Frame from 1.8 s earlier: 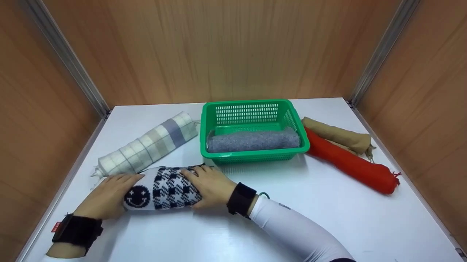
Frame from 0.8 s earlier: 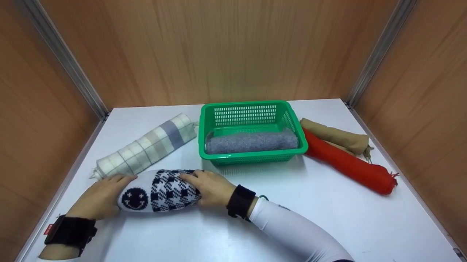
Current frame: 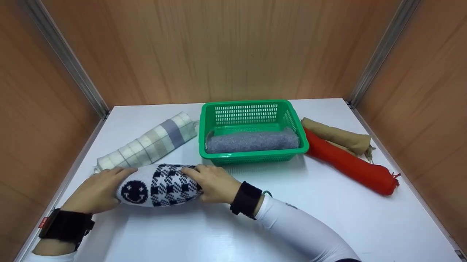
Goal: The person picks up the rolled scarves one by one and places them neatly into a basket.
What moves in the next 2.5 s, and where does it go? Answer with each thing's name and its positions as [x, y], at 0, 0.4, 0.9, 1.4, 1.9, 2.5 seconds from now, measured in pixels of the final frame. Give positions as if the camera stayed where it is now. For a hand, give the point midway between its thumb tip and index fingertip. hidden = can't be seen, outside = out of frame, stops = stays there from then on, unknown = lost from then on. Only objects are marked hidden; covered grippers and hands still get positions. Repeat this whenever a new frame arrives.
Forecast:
black and white houndstooth smiley scarf: [158, 185] [160, 180] [164, 174] [171, 166] [180, 155] [193, 146]
left hand: [126, 183] [127, 177] [133, 172] [140, 165] [145, 156] [156, 147]
right hand: [188, 184] [191, 178] [196, 173] [203, 164] [210, 154] [223, 144]

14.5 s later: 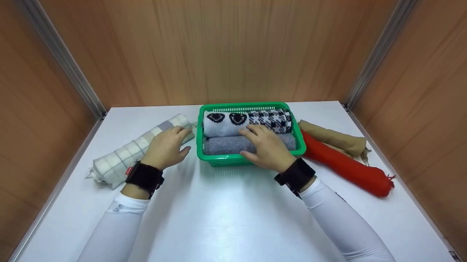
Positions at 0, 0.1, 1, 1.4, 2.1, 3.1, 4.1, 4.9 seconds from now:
cream and lavender plaid scarf: [143, 148] [143, 148] [143, 148] [143, 148] [143, 148] [146, 149] [148, 155] [149, 163]
left hand: [187, 140] [186, 141] [167, 149] [158, 149] [141, 149] [128, 159] [126, 167] [124, 175]
right hand: [236, 143] [234, 144] [222, 157] [216, 163] [212, 168] [209, 174] [204, 175] [194, 175]

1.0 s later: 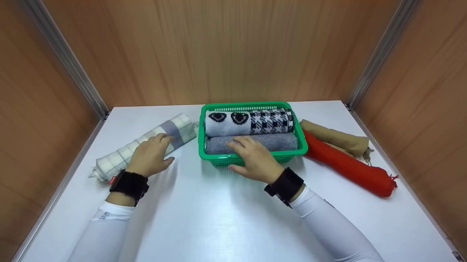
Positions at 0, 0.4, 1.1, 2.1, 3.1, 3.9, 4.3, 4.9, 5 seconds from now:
cream and lavender plaid scarf: [146, 148] [146, 148] [146, 148] [148, 148] [150, 154] [151, 163] [151, 169] [153, 175] [154, 175]
left hand: [169, 149] [160, 149] [143, 148] [130, 158] [128, 166] [127, 174] stops
right hand: [224, 156] [217, 163] [214, 167] [211, 173] [206, 174] [195, 175] [186, 179] [174, 186] [172, 187]

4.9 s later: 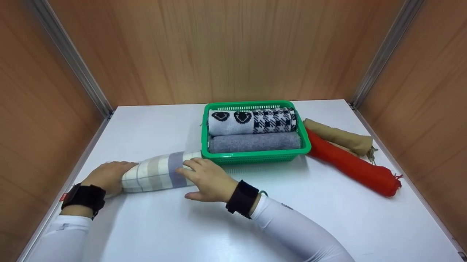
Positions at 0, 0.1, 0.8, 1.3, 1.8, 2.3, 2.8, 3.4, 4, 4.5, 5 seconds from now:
left hand: [131, 174] [131, 174] [133, 174] [130, 177] [130, 178] [132, 179] [129, 181] [124, 179] [121, 174] [123, 168] [126, 163]
right hand: [177, 184] [175, 185] [173, 184] [176, 182] [180, 178] [181, 179] [182, 179] [182, 180] [181, 180] [182, 177] [184, 174]

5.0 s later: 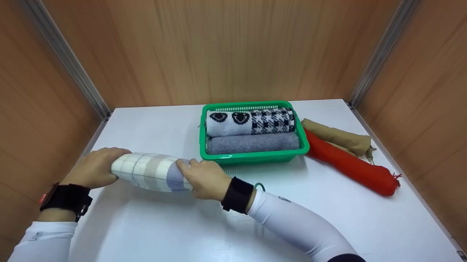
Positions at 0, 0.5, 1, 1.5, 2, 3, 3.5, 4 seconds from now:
cream and lavender plaid scarf: [155, 172] [158, 167] [163, 161] [171, 155] [181, 150] [202, 142] [209, 140] [213, 139]
left hand: [124, 165] [124, 159] [129, 154] [135, 149] [143, 145] [160, 139] [166, 137] [169, 136]
right hand: [182, 176] [187, 170] [192, 163] [199, 157] [207, 152] [228, 144] [234, 141] [238, 138]

